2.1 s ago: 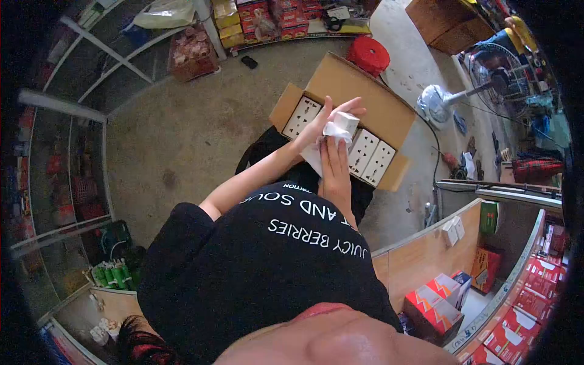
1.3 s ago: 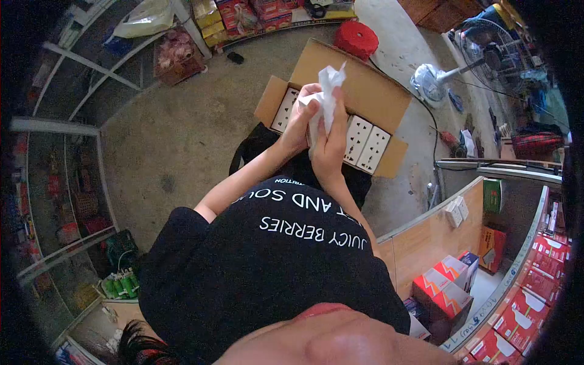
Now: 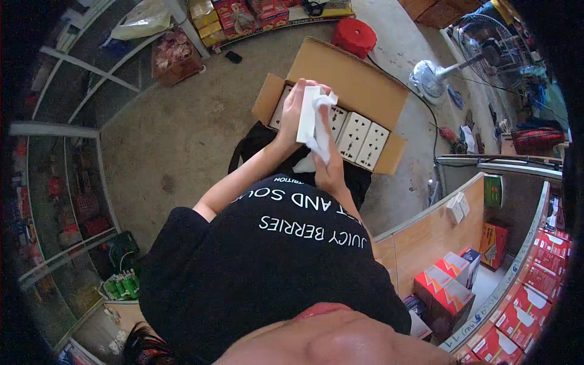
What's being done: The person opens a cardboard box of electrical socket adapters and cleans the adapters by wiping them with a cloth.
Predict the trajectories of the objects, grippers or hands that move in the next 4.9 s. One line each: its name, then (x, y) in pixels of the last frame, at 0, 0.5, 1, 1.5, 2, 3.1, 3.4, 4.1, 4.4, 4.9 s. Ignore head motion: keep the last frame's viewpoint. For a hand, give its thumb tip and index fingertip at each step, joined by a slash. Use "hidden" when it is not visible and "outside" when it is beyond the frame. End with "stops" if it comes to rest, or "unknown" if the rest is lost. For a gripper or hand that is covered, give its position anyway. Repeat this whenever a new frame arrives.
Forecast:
white wiping cloth: (322, 128) (323, 93) (365, 120) (327, 121) (323, 119) (315, 149) (351, 143) (329, 127) (340, 124) (334, 123)
white socket adapter: (309, 115) (314, 118) (318, 106) (311, 106) (313, 105) (327, 112) (327, 116) (329, 129) (329, 136) (331, 132)
left hand: (299, 80)/(319, 87) (303, 88)/(321, 84) (303, 79)/(325, 73) (306, 84)/(324, 78) (307, 81)/(327, 79) (311, 83)/(329, 82) (324, 92)/(341, 86) (339, 123)/(345, 113) (328, 112)/(343, 109) (329, 111)/(340, 101)
right hand: (313, 150)/(323, 114) (315, 122)/(323, 86) (376, 129)/(367, 116) (317, 141)/(326, 117) (315, 141)/(329, 104) (329, 159)/(318, 131) (360, 148)/(358, 134) (344, 132)/(334, 113) (348, 132)/(342, 113) (334, 146)/(330, 123)

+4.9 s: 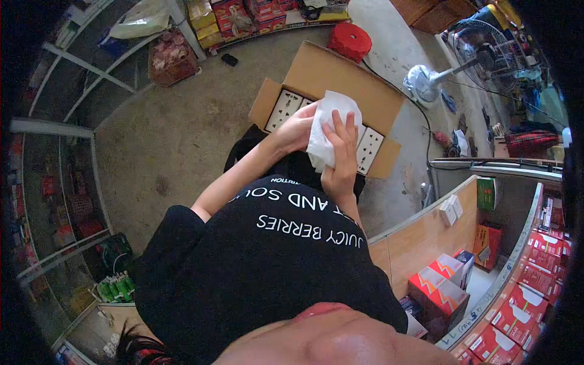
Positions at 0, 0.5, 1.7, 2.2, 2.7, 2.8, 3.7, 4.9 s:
white wiping cloth: (330, 126) (320, 152) (314, 133) (318, 136) (343, 108) (339, 101) (302, 118) (315, 102)
white socket adapter: (327, 135) (328, 124) (332, 103) (330, 102) (327, 112) (324, 110) (327, 102) hidden
left hand: (325, 114)/(336, 104) (315, 95)/(329, 98) (316, 98)/(328, 80) (314, 95)/(325, 77) (323, 110)/(332, 85) (322, 111)/(330, 84) (301, 101)/(321, 91) (308, 99)/(325, 93)
right hand: (330, 149)/(326, 126) (318, 167)/(317, 152) (320, 156)/(309, 128) (322, 158)/(313, 130) (337, 129)/(345, 95) (332, 126)/(339, 91) (308, 146)/(296, 114) (316, 130)/(311, 96)

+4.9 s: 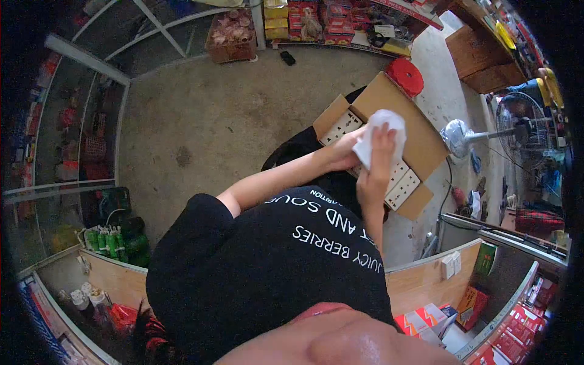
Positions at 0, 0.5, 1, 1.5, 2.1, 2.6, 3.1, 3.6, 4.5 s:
white wiping cloth: (381, 135) (398, 135) (390, 154) (389, 146) (387, 141) (384, 136) (424, 179) (444, 272) (438, 268)
white socket adapter: hidden (375, 145) (378, 140) (373, 162) (383, 132) (383, 146) (439, 181) (460, 265) hidden
left hand: (372, 128)/(386, 128) (378, 127)/(391, 122) (379, 126)/(392, 122) (381, 145)/(391, 143) (364, 113)/(388, 125) (363, 120)/(383, 131) (372, 117)/(402, 141) (386, 130)/(401, 150) (390, 140)/(402, 153)
right hand: (373, 159)/(382, 128) (388, 159)/(399, 127) (379, 171)/(388, 141) (392, 159)/(392, 138) (375, 161)/(396, 134) (370, 159)/(382, 133) (413, 175)/(427, 165) (443, 273)/(454, 275) (430, 273)/(437, 268)

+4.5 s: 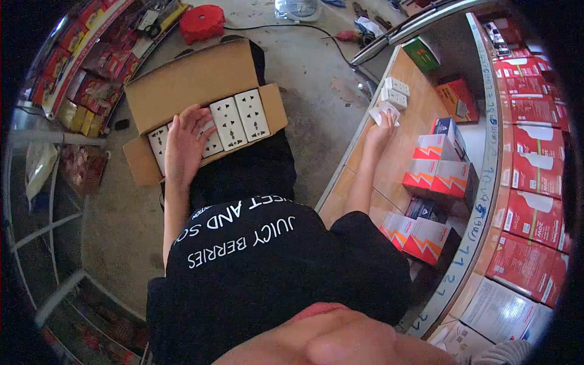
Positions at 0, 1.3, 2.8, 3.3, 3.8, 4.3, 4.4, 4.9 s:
white wiping cloth: (383, 112) (227, 105) (161, 107) (178, 132) (177, 152) (159, 129) (168, 151) (162, 107)
white socket adapter: (228, 123) (230, 129) (174, 122) (172, 115) (173, 119) (174, 119) (175, 117) (180, 122)
left hand: (174, 119)/(198, 106) (228, 133)/(211, 112) (156, 128)/(173, 106) (151, 123)/(176, 105) (152, 121)/(179, 101) (151, 134)/(172, 110) (152, 121)/(178, 100) (164, 125)/(178, 109)
right hand: (381, 123)/(383, 113) (240, 118)/(232, 100) (179, 141)/(155, 111) (201, 155)/(174, 130) (201, 171)/(172, 151) (184, 152)/(156, 130) (192, 169)/(163, 148) (183, 135)/(158, 107)

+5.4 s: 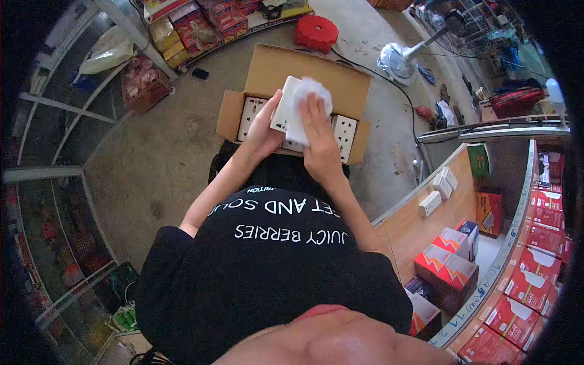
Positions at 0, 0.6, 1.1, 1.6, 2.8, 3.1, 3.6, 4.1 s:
white wiping cloth: (308, 108) (286, 128) (275, 131) (295, 94) (307, 80) (307, 96) (297, 133) (305, 82)
left hand: (276, 93)/(301, 92) (278, 93)/(309, 95) (278, 99)/(307, 101) (270, 94)/(295, 92) (281, 122)/(298, 94) (272, 115)/(290, 90) (268, 108)/(291, 90) (281, 122)/(297, 93)
right hand: (308, 138)/(305, 103) (296, 154)/(284, 123) (282, 160)/(272, 127) (294, 124)/(294, 88) (317, 92)/(313, 81) (308, 106)/(300, 103) (300, 146)/(294, 135) (312, 95)/(310, 82)

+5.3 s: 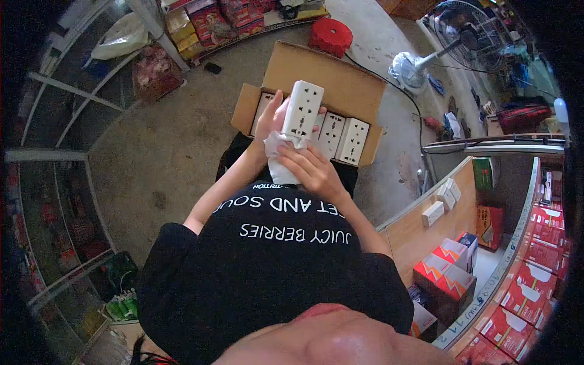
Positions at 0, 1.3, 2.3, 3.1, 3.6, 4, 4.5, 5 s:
white wiping cloth: (283, 155) (309, 94) (308, 105) (320, 97) (284, 123) (298, 89) (315, 79) (302, 106)
white socket adapter: (302, 111) (296, 127) (296, 130) (304, 119) (305, 109) (298, 122) (305, 128) (299, 120)
left hand: (274, 90)/(314, 91) (284, 103)/(306, 102) (289, 105)/(306, 98) (298, 98)/(312, 88) (291, 96)/(305, 88) (289, 103)/(302, 95) (303, 110)/(315, 100) (289, 101)/(303, 95)
right hand: (292, 172)/(283, 156) (323, 106)/(317, 82) (312, 129)/(305, 102) (337, 113)/(339, 91) (292, 147)/(280, 130) (308, 107)/(302, 86) (326, 92)/(327, 70) (306, 135)/(297, 108)

